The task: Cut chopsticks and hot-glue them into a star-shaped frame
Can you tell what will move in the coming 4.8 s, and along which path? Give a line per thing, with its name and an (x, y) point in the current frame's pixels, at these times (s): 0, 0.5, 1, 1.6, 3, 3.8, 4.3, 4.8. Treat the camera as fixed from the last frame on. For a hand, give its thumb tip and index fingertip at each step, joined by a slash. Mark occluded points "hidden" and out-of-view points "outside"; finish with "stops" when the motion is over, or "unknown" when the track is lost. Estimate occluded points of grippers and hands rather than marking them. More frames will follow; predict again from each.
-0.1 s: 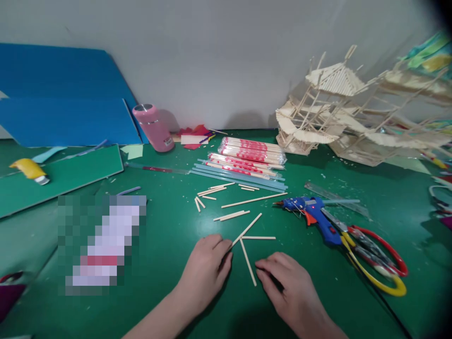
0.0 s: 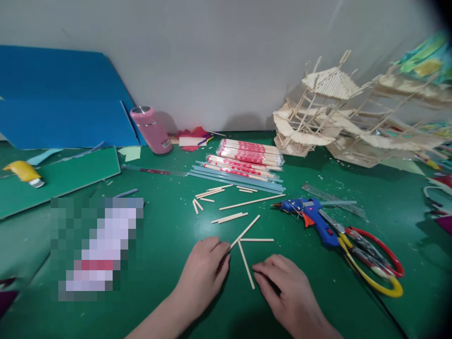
left hand: (227, 254)/(233, 252) (228, 251)/(233, 250) (233, 248)/(237, 247) (234, 248)/(239, 248) (233, 255)/(239, 248) (209, 232)/(215, 227) (235, 251)/(244, 244) (237, 246)/(247, 239)
right hand: (261, 276)/(252, 273) (267, 254)/(260, 248) (262, 240)/(255, 238) (259, 239)/(254, 243) (275, 244)/(268, 240) (279, 235)/(274, 229) (278, 247)/(274, 246) (258, 283)/(260, 280)

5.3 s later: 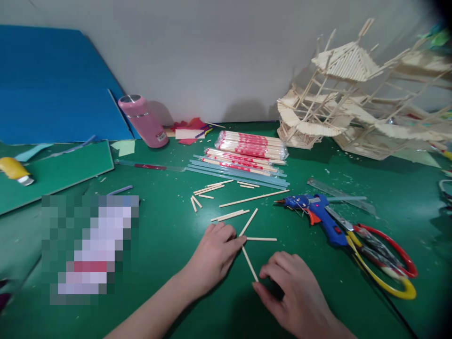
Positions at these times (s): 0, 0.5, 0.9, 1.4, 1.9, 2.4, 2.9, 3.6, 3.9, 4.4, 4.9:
short cut chopstick piece: (250, 264) (247, 259) (247, 255) (245, 252) (246, 251) (246, 252) (251, 263) stops
left hand: (239, 246)/(249, 242) (235, 246)/(246, 234) (234, 247)/(241, 245) (235, 249)/(240, 249) (236, 247)/(238, 253) (236, 248)/(239, 251) (215, 235)/(220, 222) unknown
right hand: (261, 283)/(263, 283) (249, 265)/(253, 265) (250, 256)/(252, 262) (251, 252)/(254, 263) (249, 251)/(254, 263) (250, 251)/(253, 263) (275, 247)/(269, 242) (398, 279)/(386, 204) unknown

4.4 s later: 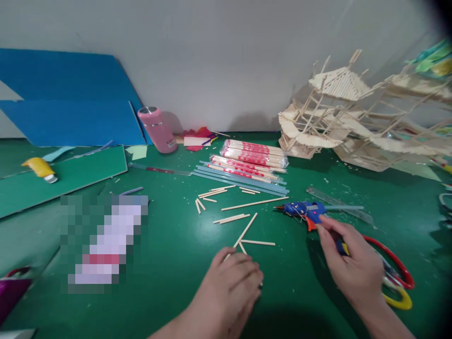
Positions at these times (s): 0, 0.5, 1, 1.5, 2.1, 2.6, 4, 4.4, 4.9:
short cut chopstick piece: (234, 219) (234, 219) (235, 219) (233, 219) (232, 220) (226, 220) (223, 239) stops
short cut chopstick piece: (229, 218) (229, 218) (229, 218) (229, 218) (234, 207) (226, 211) (231, 221) stops
blue hot glue gun: (314, 214) (314, 214) (314, 209) (337, 191) (335, 194) stops
left hand: (258, 296)/(275, 282) (220, 226)/(225, 220) (222, 222)/(224, 225) (220, 221)/(223, 225) (221, 221)/(220, 226) (212, 216)/(214, 208) (212, 239)/(216, 243) (212, 240)/(217, 244) (213, 236)/(218, 242)
right hand: (322, 232)/(320, 218) (315, 223)/(320, 216) (318, 219)/(319, 202) (341, 196)/(342, 185) (243, 213)/(237, 211) (234, 211)/(237, 217) (259, 215)/(253, 216) (267, 223)/(261, 224) (266, 225)/(259, 225)

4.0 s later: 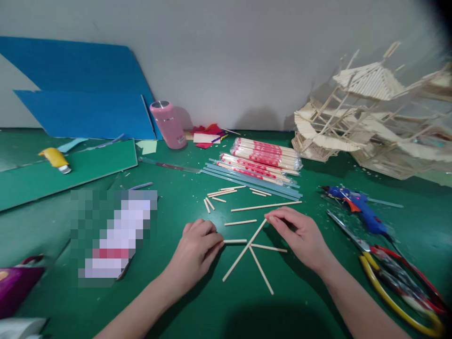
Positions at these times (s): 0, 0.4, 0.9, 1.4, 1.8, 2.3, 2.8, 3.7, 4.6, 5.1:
short cut chopstick piece: (233, 241) (233, 241) (235, 241) (235, 240) (235, 240) (230, 240) (230, 240) (230, 240) (240, 242) (242, 241)
short cut chopstick piece: (241, 222) (241, 222) (241, 222) (241, 222) (241, 222) (241, 222) (241, 222) (241, 222) (240, 207) (251, 194)
full-length wooden chopstick: (266, 206) (266, 206) (266, 206) (266, 206) (266, 206) (266, 206) (266, 206) (266, 206) (289, 202) (276, 197)
left hand: (222, 241)/(226, 245) (221, 241)/(225, 246) (223, 238)/(227, 243) (223, 237)/(227, 242) (224, 237)/(228, 242) (206, 234)/(213, 231) (210, 237)/(221, 232) (207, 235)/(220, 233) (234, 235)/(236, 241) (238, 241)/(242, 243)
right hand: (274, 220)/(266, 220) (281, 228)/(274, 228) (280, 230)/(272, 230) (276, 232)/(268, 231) (277, 232)/(268, 230) (280, 232)/(272, 230) (282, 229)/(275, 228) (281, 228)/(275, 224) (247, 210)/(244, 211) (253, 195)/(245, 188)

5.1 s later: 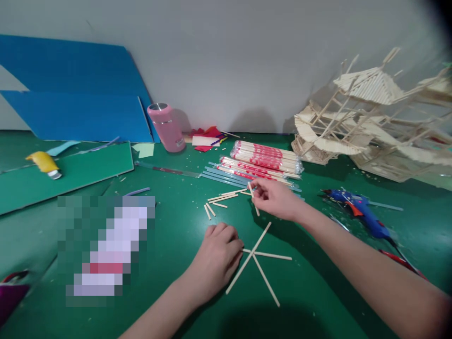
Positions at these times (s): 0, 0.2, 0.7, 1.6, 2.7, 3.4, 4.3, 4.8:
short cut chopstick piece: (246, 250) (247, 250) (246, 251) (247, 250) (246, 250) (245, 251) (246, 250) (235, 248)
short cut chopstick piece: (254, 199) (251, 218) (250, 225) (248, 229) stops
left hand: (241, 250)/(246, 252) (242, 250)/(246, 252) (240, 250)/(244, 254) (240, 249)/(243, 256) (241, 249)/(242, 257) (239, 249)/(239, 257) (239, 249)/(241, 256) (221, 230)/(232, 225)
right hand: (256, 200)/(247, 193) (252, 220)/(241, 202) (250, 215)/(246, 207) (252, 228)/(247, 234) (252, 231)/(250, 238) (251, 232)/(247, 238) (250, 233)/(242, 238) (296, 220)/(285, 214)

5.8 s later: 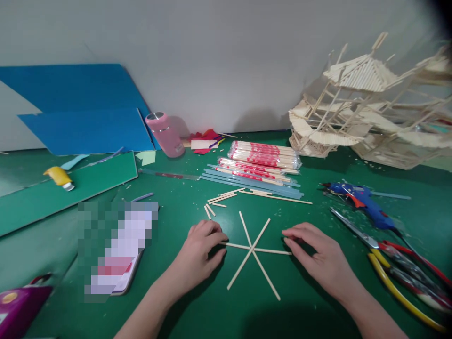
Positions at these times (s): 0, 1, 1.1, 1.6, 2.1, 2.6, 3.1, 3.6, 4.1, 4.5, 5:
left hand: (222, 247)/(231, 244) (225, 245)/(229, 250) (225, 246)/(230, 251) (225, 246)/(230, 251) (225, 245)/(229, 251) (224, 245)/(230, 248) (240, 268)/(241, 269) (240, 270)/(237, 277) (239, 270)/(238, 280) (239, 269)/(238, 279) (244, 271)/(241, 278)
right hand: (290, 242)/(283, 236) (260, 228)/(260, 234) (250, 226)/(257, 233) (243, 228)/(252, 234) (241, 229)/(253, 235) (284, 202)/(283, 205) (286, 253)/(281, 255) (280, 262)/(278, 265) (271, 275)/(273, 282) (271, 274)/(274, 283) (301, 240)/(295, 238)

